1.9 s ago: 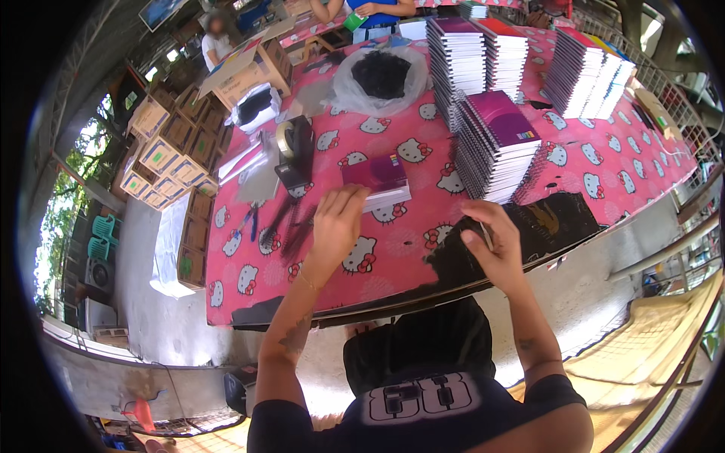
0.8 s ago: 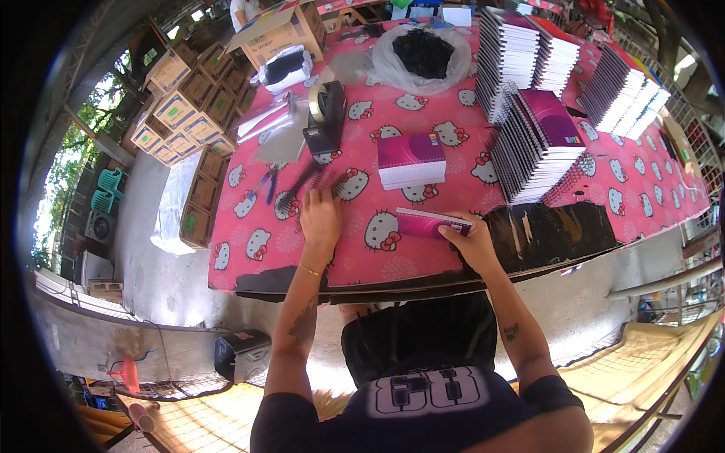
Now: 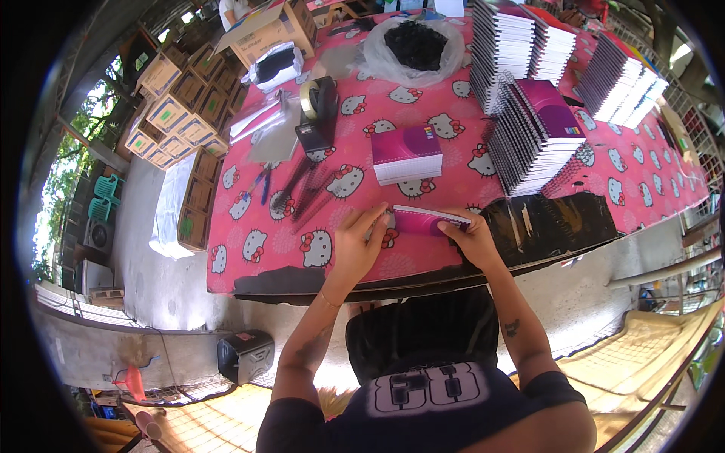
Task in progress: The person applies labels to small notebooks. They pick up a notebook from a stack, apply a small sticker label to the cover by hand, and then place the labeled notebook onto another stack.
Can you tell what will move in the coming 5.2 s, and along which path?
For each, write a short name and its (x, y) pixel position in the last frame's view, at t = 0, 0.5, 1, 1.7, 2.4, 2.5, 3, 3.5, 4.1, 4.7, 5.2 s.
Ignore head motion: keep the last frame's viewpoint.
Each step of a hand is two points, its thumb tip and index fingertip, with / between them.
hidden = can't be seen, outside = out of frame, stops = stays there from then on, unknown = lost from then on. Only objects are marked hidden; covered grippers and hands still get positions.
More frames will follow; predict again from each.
purple notebook: (429, 221) (428, 226) (427, 228) (437, 230) (440, 234) (443, 231) (444, 239) (447, 236) (451, 241) (570, 93) (543, 102)
black spiral binding coil: (365, 219) (376, 219) (385, 217) (405, 215) (418, 221) (426, 219) (436, 230) (443, 229) (447, 233) (540, 96) hidden
left hand: (382, 221)/(384, 208) (391, 225)/(392, 208) (402, 225)/(401, 206) (423, 228)/(399, 181) (446, 237)/(429, 187) (445, 229)/(426, 178) (452, 245)/(448, 218) (453, 237)/(452, 224) (447, 240)/(449, 227) (543, 70)/(543, 55) (534, 97)/(503, 87)
right hand: (438, 225)/(434, 212) (439, 229)/(435, 220) (438, 231)/(435, 222) (440, 228)/(436, 218) (441, 234)/(437, 219) (439, 234)/(435, 218) (439, 244)/(437, 225) (466, 230)/(461, 222) (459, 227)/(466, 219) (576, 98)/(570, 85) (555, 99)/(549, 85)

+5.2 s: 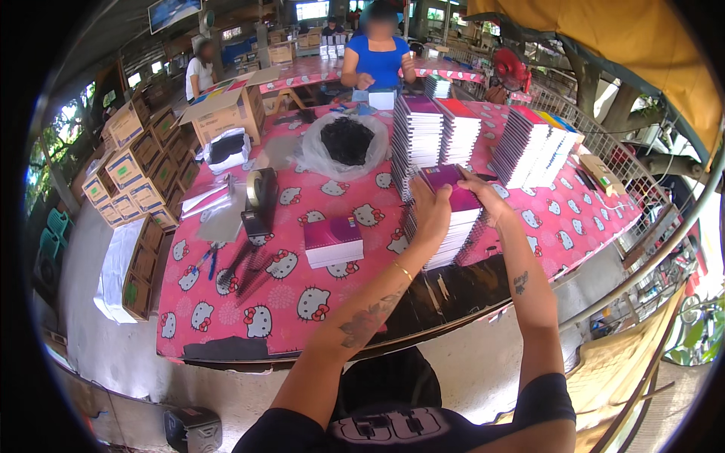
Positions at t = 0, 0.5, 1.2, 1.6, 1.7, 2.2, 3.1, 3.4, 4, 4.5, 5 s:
purple notebook: (332, 232) (332, 232) (339, 232) (365, 280) (367, 294) (360, 300) (361, 299) (360, 301) (360, 313) stops
black spiral binding coil: hidden hidden hidden hidden hidden (264, 269) (321, 290) (321, 290) (329, 302) (343, 306) (343, 306)
left hand: (443, 184)/(419, 178) (373, 232)/(371, 215) (336, 249)/(337, 237) (350, 287)/(355, 272) (353, 290)/(355, 275) (288, 284)/(286, 276) (333, 296)/(331, 283) (340, 299)/(331, 273) (353, 318)/(327, 279) (364, 323)/(341, 289) (374, 329)/(351, 291)
right hand: (462, 182)/(460, 170) (451, 216)/(460, 178) (418, 234)/(426, 201) (374, 291)/(382, 256) (372, 299)/(379, 269) (368, 304)/(372, 290) (367, 303)/(364, 295) (365, 305)/(362, 294) (364, 312)/(360, 303) stops

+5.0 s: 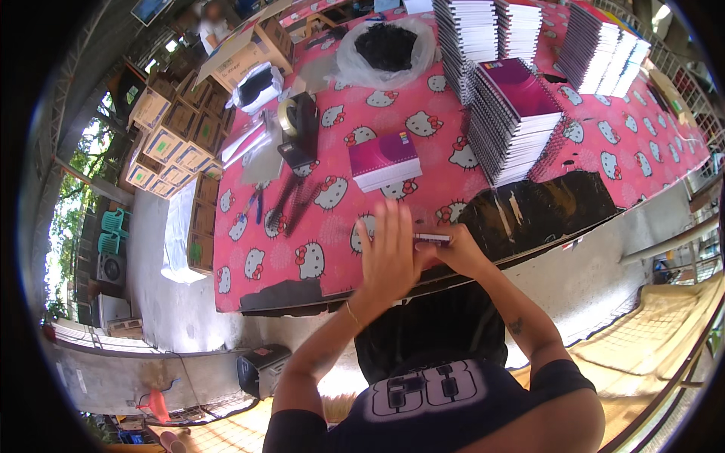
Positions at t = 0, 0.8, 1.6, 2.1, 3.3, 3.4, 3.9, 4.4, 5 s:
purple notebook: (419, 242) (428, 243) (437, 231) (516, 83) stops
purple notebook: (383, 153) (383, 153) (383, 153) (383, 153) (425, 223) (423, 226) (421, 226) (420, 227) (420, 237)
black spiral binding coil: (397, 236) (422, 235) (435, 219) (536, 81) hidden hidden hidden hidden hidden
black spiral binding coil: hidden hidden hidden hidden (298, 211) (293, 210) (285, 191) (354, 226) (369, 232)
left hand: (434, 259)/(404, 218) (434, 248)/(426, 220) (427, 226)/(433, 210) (486, 100)/(502, 93) (353, 200)/(343, 181) (316, 195)/(308, 188) (303, 195)/(300, 190) (375, 229)/(374, 218) (389, 235)/(386, 224)
right hand: (422, 246)/(415, 228) (424, 250)/(420, 232) (460, 217)/(462, 202) (537, 117)/(541, 85) (434, 227)/(433, 215) (432, 228)/(430, 216) (432, 231)/(429, 220) (433, 232)/(430, 222) (433, 240)/(428, 228)

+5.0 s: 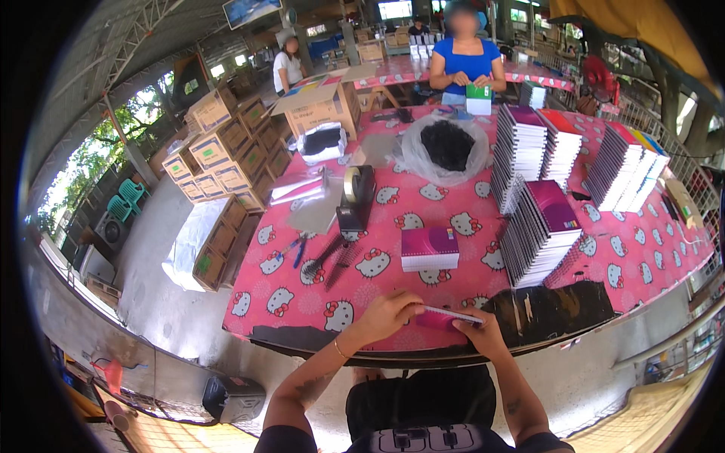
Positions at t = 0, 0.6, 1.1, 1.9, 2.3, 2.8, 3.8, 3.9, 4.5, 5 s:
purple notebook: (445, 319) (450, 323) (449, 331) (451, 326) (447, 325) (447, 322) (441, 322) (447, 322) (454, 327) (503, 274)
black spiral binding coil: (408, 305) (419, 304) (433, 314) (439, 315) (436, 315) (438, 312) (437, 313) (445, 315) (458, 318) (511, 261)
left hand: (420, 312)/(420, 302) (438, 326)/(427, 290) (449, 324)/(434, 282) (450, 323)/(446, 296) (444, 323)/(442, 303) (446, 326)/(441, 297) (459, 342)/(454, 307) (454, 328)/(453, 304) (457, 325)/(455, 312) (495, 285)/(493, 267)
right hand: (455, 325)/(453, 314) (455, 323)/(454, 315) (451, 326)/(450, 315) (447, 326)/(443, 312) (444, 329)/(441, 316) (443, 324)/(441, 313) (443, 326)/(442, 314) (444, 327)/(443, 314) (469, 322)/(469, 317) (496, 301)/(516, 261)

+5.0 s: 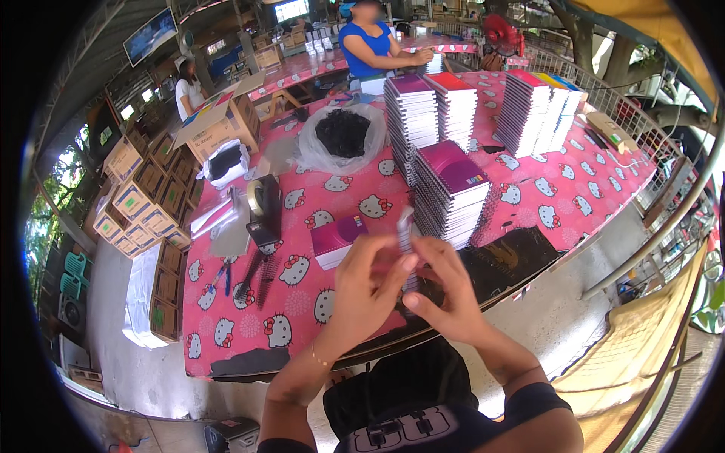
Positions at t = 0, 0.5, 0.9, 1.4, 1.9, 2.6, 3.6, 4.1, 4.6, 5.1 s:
purple notebook: (407, 249) (459, 162) stops
purple notebook: (339, 234) (339, 234) (340, 234) (379, 290) (373, 293) (368, 296) (369, 300) (369, 304) (373, 304) (377, 302)
black spiral binding coil: (406, 236) (440, 169) hidden hidden hidden hidden hidden hidden hidden hidden
black spiral binding coil: hidden hidden hidden (259, 284) (259, 274) (316, 296) (327, 294) (333, 294) (340, 294) (351, 294)
left hand: (403, 262)/(398, 245) (354, 237)/(351, 222) (338, 257)/(338, 242) (362, 293)/(362, 276) (278, 268)/(273, 264) (331, 301)/(330, 290) (338, 301)/(336, 290) (366, 317)/(340, 288) (368, 317)/(340, 282) (379, 313)/(355, 280)
right hand: (410, 278)/(418, 232) (466, 160)/(471, 147) (437, 191)/(442, 162) (387, 291)/(389, 265) (383, 296)/(381, 285) (379, 299)/(374, 288) (377, 303)/(372, 293) (377, 303)/(371, 292) (378, 308)/(370, 297) (378, 309)/(371, 296)

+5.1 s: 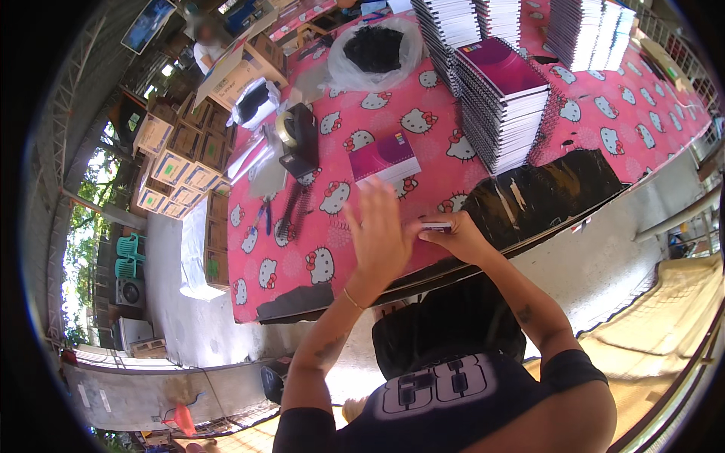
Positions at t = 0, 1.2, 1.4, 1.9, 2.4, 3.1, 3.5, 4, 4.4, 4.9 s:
purple notebook: (423, 231) (428, 237) (432, 233) (427, 195) (498, 75) (483, 66) (478, 71) (498, 68) (499, 69) (515, 68)
black spiral binding coil: (391, 225) (418, 234) (427, 231) (422, 188) (487, 75) hidden hidden hidden hidden hidden
left hand: (426, 244)/(398, 207) (433, 236)/(429, 226) (436, 235)/(429, 224) (414, 202)/(417, 188) (471, 78)/(481, 73) (482, 37)/(471, 44) (453, 33)/(447, 32) (486, 70)/(481, 58) (470, 67)/(446, 68) (429, 151)/(410, 129)
right hand: (424, 239)/(416, 225) (441, 237)/(435, 221) (451, 228)/(448, 222) (465, 194)/(470, 175) (532, 99)/(533, 73) (488, 75)/(495, 65) (483, 68)/(482, 64) (503, 61)/(492, 41) (512, 48)/(505, 41) (580, 66)/(559, 63)

